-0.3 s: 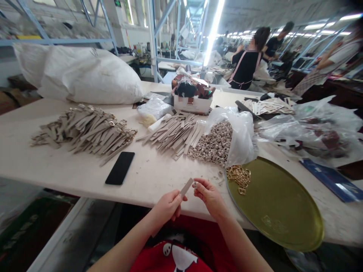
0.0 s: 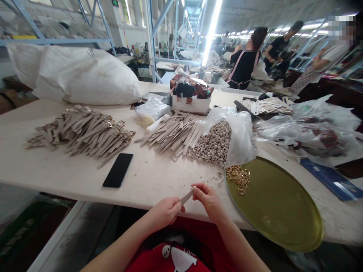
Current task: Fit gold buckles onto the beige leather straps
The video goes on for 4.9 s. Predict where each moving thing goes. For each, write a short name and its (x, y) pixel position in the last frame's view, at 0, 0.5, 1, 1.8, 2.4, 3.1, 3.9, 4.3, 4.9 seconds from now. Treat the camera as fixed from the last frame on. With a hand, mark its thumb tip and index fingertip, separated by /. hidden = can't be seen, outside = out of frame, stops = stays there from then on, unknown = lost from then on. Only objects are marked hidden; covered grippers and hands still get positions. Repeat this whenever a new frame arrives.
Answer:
beige leather strap: (185, 199) (188, 202) (193, 204) (190, 181) (190, 191) (189, 196) (191, 200) (197, 206) (188, 190)
gold buckle: hidden hidden hidden (196, 182) (196, 191) (186, 194) (186, 200) (190, 207) hidden
left hand: (173, 197)/(175, 207) (179, 199)/(179, 197) (182, 201)/(179, 208) (188, 180)/(184, 184) (183, 190)/(181, 198) (177, 200)/(180, 199) (180, 199)/(179, 205) (184, 207)/(179, 213) (182, 186)/(180, 191)
right hand: (185, 185)/(183, 183) (182, 195)/(182, 194) (228, 176)/(225, 178) (188, 179)/(188, 179) (186, 189)/(186, 183) (178, 195)/(174, 193) (185, 194)/(182, 198) (183, 203)/(186, 207) (210, 168)/(209, 170)

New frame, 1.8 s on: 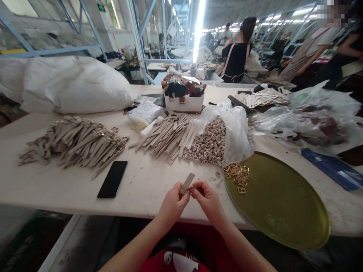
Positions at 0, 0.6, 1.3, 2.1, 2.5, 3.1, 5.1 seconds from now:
beige leather strap: (185, 187) (184, 200) (184, 204) (187, 208) (193, 215) (184, 196) (173, 201)
gold buckle: (191, 188) (191, 198) (181, 202) (182, 208) (185, 216) hidden (176, 202)
left hand: (182, 187)/(179, 191) (177, 199)/(177, 207) (171, 210)/(175, 208) (175, 209)/(175, 214) (178, 218)/(174, 224) (177, 193)/(176, 197) (167, 203)/(170, 194)
right hand: (182, 186)/(183, 185) (180, 198)/(181, 190) (172, 205)/(169, 202) (180, 202)/(178, 206) (178, 212)/(182, 216) (207, 170)/(207, 171) unknown

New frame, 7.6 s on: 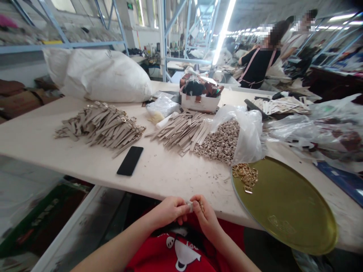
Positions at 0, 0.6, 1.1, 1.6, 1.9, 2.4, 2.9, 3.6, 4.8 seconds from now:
beige leather strap: (189, 205) (173, 173) (177, 175) stops
beige leather strap: hidden hidden (165, 130) (183, 180) (183, 185) (169, 188) (175, 188) (179, 212) (193, 196)
gold buckle: (201, 206) (190, 175) (194, 177) stops
small beige keeper loop: hidden hidden hidden hidden hidden hidden hidden (197, 180) (194, 195)
left hand: (182, 204)/(178, 214) (173, 149)/(172, 148) (157, 124)/(156, 127) (162, 167)/(158, 170) (167, 175)/(164, 176) (171, 168)/(167, 174) (178, 169)/(177, 169) (183, 187)/(181, 188) (185, 192)/(183, 201)
right hand: (185, 199)/(182, 199) (181, 168)/(180, 164) (189, 165)/(187, 162) (194, 186)/(196, 200) (191, 194)/(193, 207) (192, 174)/(192, 180) (197, 154)/(196, 155) (189, 175)/(188, 175) (186, 190)/(185, 189)

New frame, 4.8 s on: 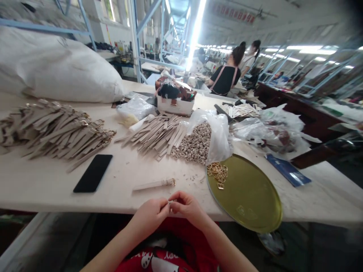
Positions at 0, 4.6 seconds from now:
beige leather strap: (169, 204) (166, 195)
left hand: (161, 201)/(159, 212) (162, 195)/(160, 197)
right hand: (162, 199)/(162, 197) (193, 168)/(195, 172)

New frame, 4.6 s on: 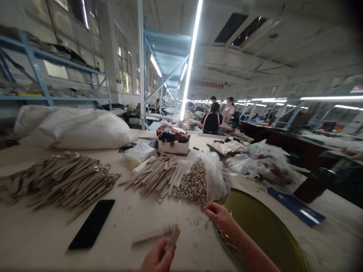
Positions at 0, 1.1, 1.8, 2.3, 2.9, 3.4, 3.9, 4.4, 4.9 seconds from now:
beige leather strap: (171, 241) (164, 240) (168, 251) (170, 244) (173, 237) (171, 247) (169, 248) (170, 253) (173, 253)
gold buckle: (204, 209) (173, 232) (173, 242) (170, 242) (167, 242) (167, 256) (164, 254) (165, 261) (167, 259)
left hand: (167, 240)/(165, 246) (159, 230)/(159, 239) unknown
right hand: (196, 209)/(197, 213) (167, 232)/(166, 227) (165, 241)/(161, 235) unknown

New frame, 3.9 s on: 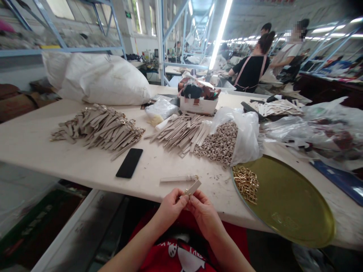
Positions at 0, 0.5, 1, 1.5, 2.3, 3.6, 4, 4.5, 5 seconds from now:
beige leather strap: (191, 190) (192, 194) (194, 194) (195, 197) (186, 178) (182, 185) (188, 192) (186, 200) (185, 199)
gold buckle: (187, 193) (187, 198) (189, 197) (187, 199) hidden (185, 186) (190, 191) (191, 197) (195, 197)
left hand: (180, 192)/(176, 197) (180, 194)/(178, 202) (178, 195)/(175, 201) (182, 197)/(176, 204) (182, 174)/(182, 176) (175, 184)/(173, 182) (177, 185)/(175, 185) (178, 197)/(177, 196) (174, 202)/(178, 198)
right hand: (182, 193)/(180, 189) (181, 197)/(178, 187) (182, 194)/(180, 192) (182, 194)/(184, 197) (200, 154)/(198, 155) (180, 184)/(178, 183) (181, 186)/(177, 188) (180, 201)/(178, 196) (177, 199)/(182, 193)

